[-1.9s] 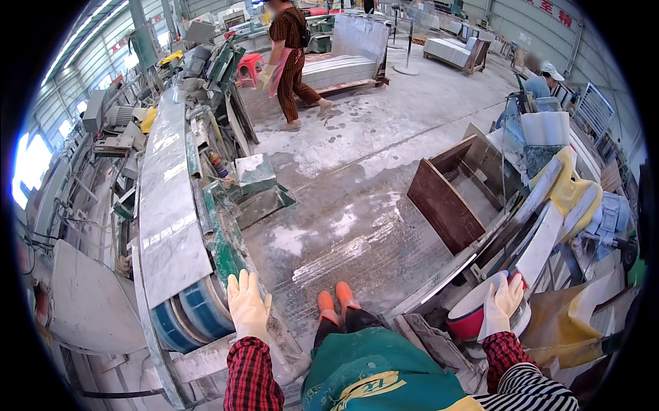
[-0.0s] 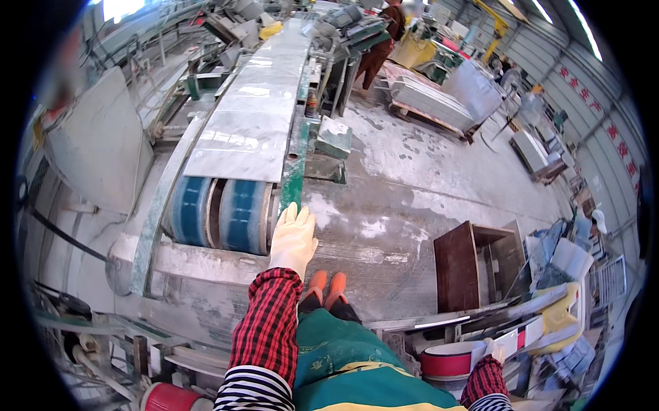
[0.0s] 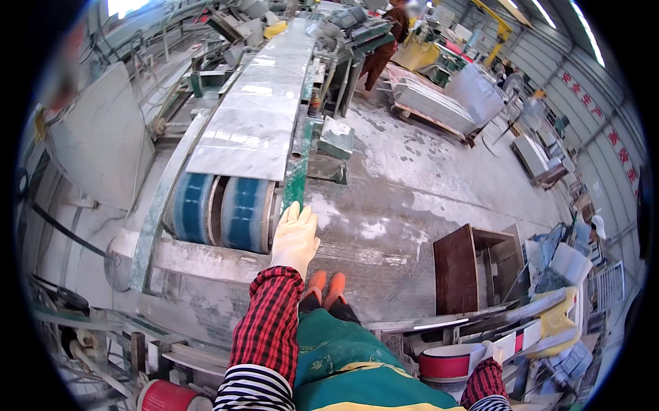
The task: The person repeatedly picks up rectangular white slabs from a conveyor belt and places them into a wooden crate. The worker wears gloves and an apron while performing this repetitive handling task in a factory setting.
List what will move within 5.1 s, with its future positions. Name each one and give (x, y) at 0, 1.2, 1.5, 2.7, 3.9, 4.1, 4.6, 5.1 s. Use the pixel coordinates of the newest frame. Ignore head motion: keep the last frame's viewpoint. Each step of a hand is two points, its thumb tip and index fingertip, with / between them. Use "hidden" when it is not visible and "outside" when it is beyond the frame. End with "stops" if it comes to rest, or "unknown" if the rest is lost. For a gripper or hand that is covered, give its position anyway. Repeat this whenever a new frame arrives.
white rectangular marble slab: (505, 346) (239, 200) (235, 189) (231, 183) hidden hidden (245, 170) (245, 170)
left hand: (318, 237)/(317, 217) (232, 203)/(233, 198) (228, 191)/(229, 189) (221, 181)/(225, 183) (291, 202)/(286, 188) (317, 229)/(314, 215) (308, 228)/(309, 212) (325, 236)/(328, 229)
right hand: (488, 348)/(495, 349) (425, 271)/(433, 246) (484, 339)/(494, 330) (481, 357)/(490, 353) (469, 351)/(481, 350) (466, 352)/(478, 350) (488, 346)/(495, 347) (504, 345)/(511, 341)

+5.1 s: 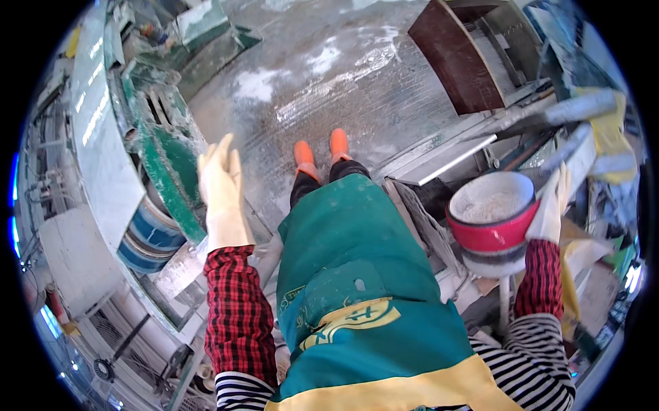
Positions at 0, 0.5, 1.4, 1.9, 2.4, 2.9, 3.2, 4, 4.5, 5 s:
white rectangular marble slab: (579, 164) (579, 164) (579, 164) (579, 164) (579, 164) (579, 164) (579, 164) (579, 164) (549, 193) (559, 215)
left hand: (228, 153)/(229, 139) (327, 261)/(325, 251) (331, 266)/(334, 273) (318, 245)/(325, 248) (305, 252)/(310, 255) (295, 225)/(293, 225) (250, 166)/(249, 154) (202, 179)/(205, 171) (196, 160)/(197, 156) (199, 155)/(200, 144)
right hand: (555, 170)/(562, 161) (564, 194)/(571, 179) (574, 217)/(576, 204) (557, 213)/(560, 198) (547, 203)/(557, 190) (539, 210)/(556, 203) (534, 201)/(557, 193) (523, 198)/(549, 199) (529, 187)/(550, 204) (584, 194)/(577, 190)

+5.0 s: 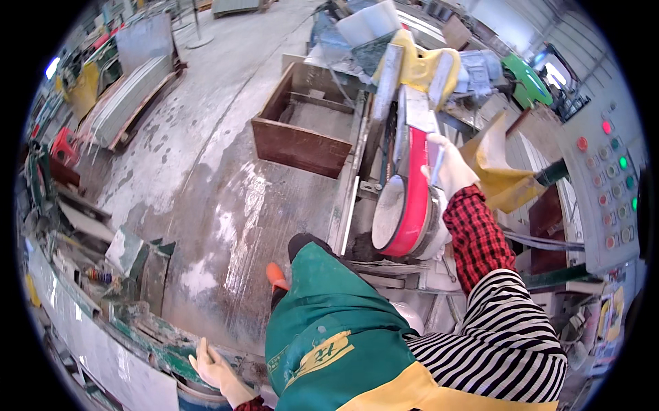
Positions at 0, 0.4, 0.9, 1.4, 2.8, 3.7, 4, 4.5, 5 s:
white rectangular marble slab: (437, 164) (439, 165) (437, 171) (160, 332) outside (174, 400) (172, 403) (170, 408) outside
left hand: (207, 348)/(203, 341) (210, 345)/(203, 340) (204, 340)/(195, 331) (176, 346)/(170, 328) outside outside (181, 372)/(165, 376) (172, 356)/(155, 358) (179, 382)/(162, 384)
right hand: (427, 140)/(425, 142) (432, 145)/(428, 144) (420, 156)/(417, 143) (223, 308)/(187, 308) (396, 173)/(392, 165) (412, 176)/(411, 166) (409, 184)/(415, 170) (406, 195)/(416, 182) (412, 155)/(422, 145)

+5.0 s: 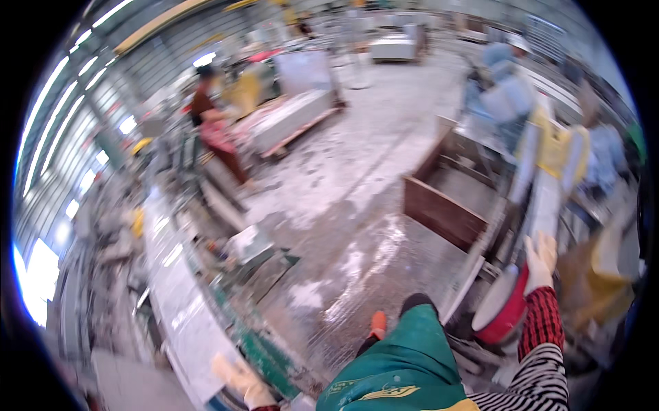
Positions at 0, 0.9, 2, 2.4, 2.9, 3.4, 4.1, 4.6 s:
white rectangular marble slab: (543, 219) (535, 235) (433, 202) (256, 352) (237, 400) (234, 394) stops
left hand: (239, 362)/(222, 356) (293, 355)/(286, 348) (291, 337)/(285, 328) (266, 351)/(268, 338) (235, 408)/(236, 404) (230, 402)/(233, 398) (224, 397)/(233, 398) (230, 407)/(233, 401)
right hand: (528, 241)/(539, 232) (517, 263)/(530, 247) (450, 249)/(454, 223) (318, 356)/(287, 343) (357, 302)/(348, 287) (406, 268)/(402, 256) (417, 262)/(415, 252) (470, 249)/(469, 240)

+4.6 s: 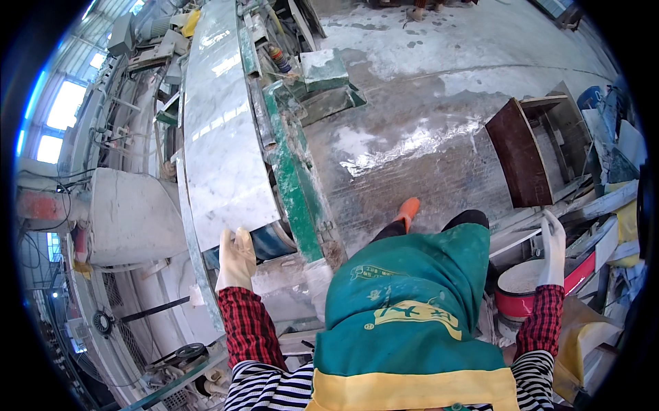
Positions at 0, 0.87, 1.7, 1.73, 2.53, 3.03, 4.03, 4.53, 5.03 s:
white rectangular marble slab: (237, 221) (231, 196) stops
left hand: (226, 238)/(233, 232) (321, 181)/(317, 164) (318, 180)/(316, 167) (318, 180)/(316, 167) (314, 178)/(309, 169) (313, 181)/(312, 171) (320, 181)/(313, 174) (314, 181)/(307, 174) (314, 177)/(308, 172)
right hand: (545, 220)/(547, 210) (573, 268)/(579, 266) (568, 272)/(572, 274) (568, 272)/(572, 274) (564, 275)/(567, 279) (560, 280)/(566, 281) (560, 282)/(566, 286) (573, 260)/(582, 265) (570, 264)/(579, 269)

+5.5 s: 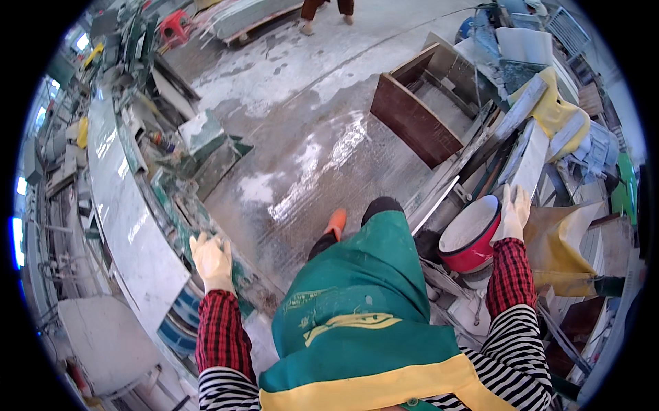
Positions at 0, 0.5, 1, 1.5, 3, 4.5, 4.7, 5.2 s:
white rectangular marble slab: (527, 175) (522, 183) (510, 201) (519, 197) (224, 280) (200, 262) (196, 279) (171, 311)
left hand: (224, 243)/(220, 237) (213, 240)/(194, 232) (216, 241)/(195, 236) (217, 242)/(196, 235) (223, 258)/(242, 251) (241, 283)/(230, 248) (213, 278)/(213, 260) (173, 322)/(171, 315)
right hand: (506, 188)/(521, 185) (505, 188)/(520, 187) (493, 217)/(518, 211) (512, 202)/(525, 194) (218, 179)/(233, 148) (252, 242)/(245, 225) (234, 269)/(224, 251) (383, 147)/(378, 140)

